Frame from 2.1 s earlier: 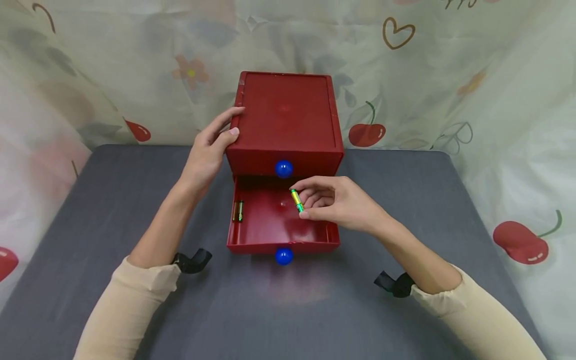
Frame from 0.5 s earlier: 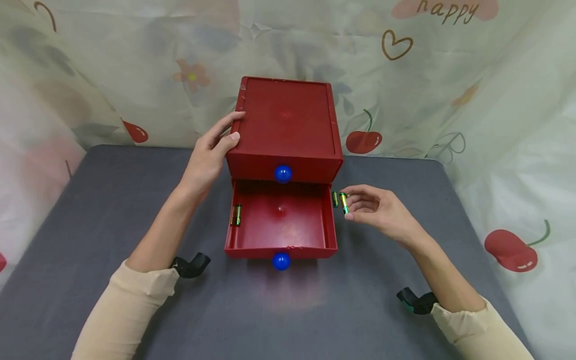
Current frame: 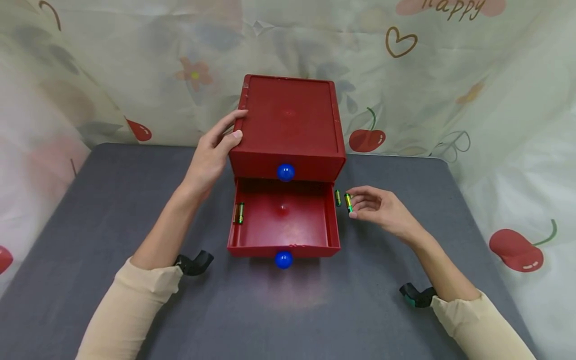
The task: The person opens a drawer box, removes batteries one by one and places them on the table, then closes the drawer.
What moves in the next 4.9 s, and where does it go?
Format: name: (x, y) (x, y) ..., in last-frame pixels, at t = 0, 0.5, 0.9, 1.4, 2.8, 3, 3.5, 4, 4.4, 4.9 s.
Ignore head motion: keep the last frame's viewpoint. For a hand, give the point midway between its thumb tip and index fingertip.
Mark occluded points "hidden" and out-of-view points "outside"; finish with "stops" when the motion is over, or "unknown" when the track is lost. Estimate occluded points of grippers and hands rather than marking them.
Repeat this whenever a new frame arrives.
green and black battery: (348, 202) (347, 207) (347, 211) (344, 216) (340, 219) stops
right hand: (347, 204) (345, 208) (344, 212) (341, 216) (342, 215) (342, 212) (342, 207) (342, 203) (340, 203) (332, 203)

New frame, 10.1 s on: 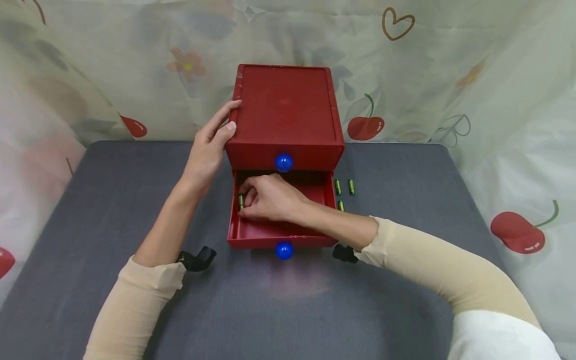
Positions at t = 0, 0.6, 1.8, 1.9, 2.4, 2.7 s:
green and black battery: (241, 202) (245, 202) (277, 202) (280, 201) (300, 193) hidden
right hand: (242, 204) (246, 203) (277, 205) (280, 204) (300, 197) unknown

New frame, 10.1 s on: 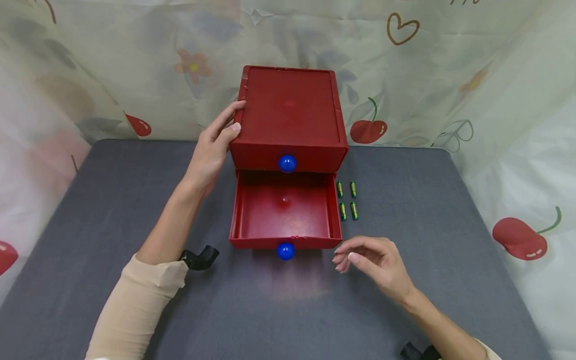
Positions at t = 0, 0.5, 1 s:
right hand: (342, 251) (325, 257) unknown

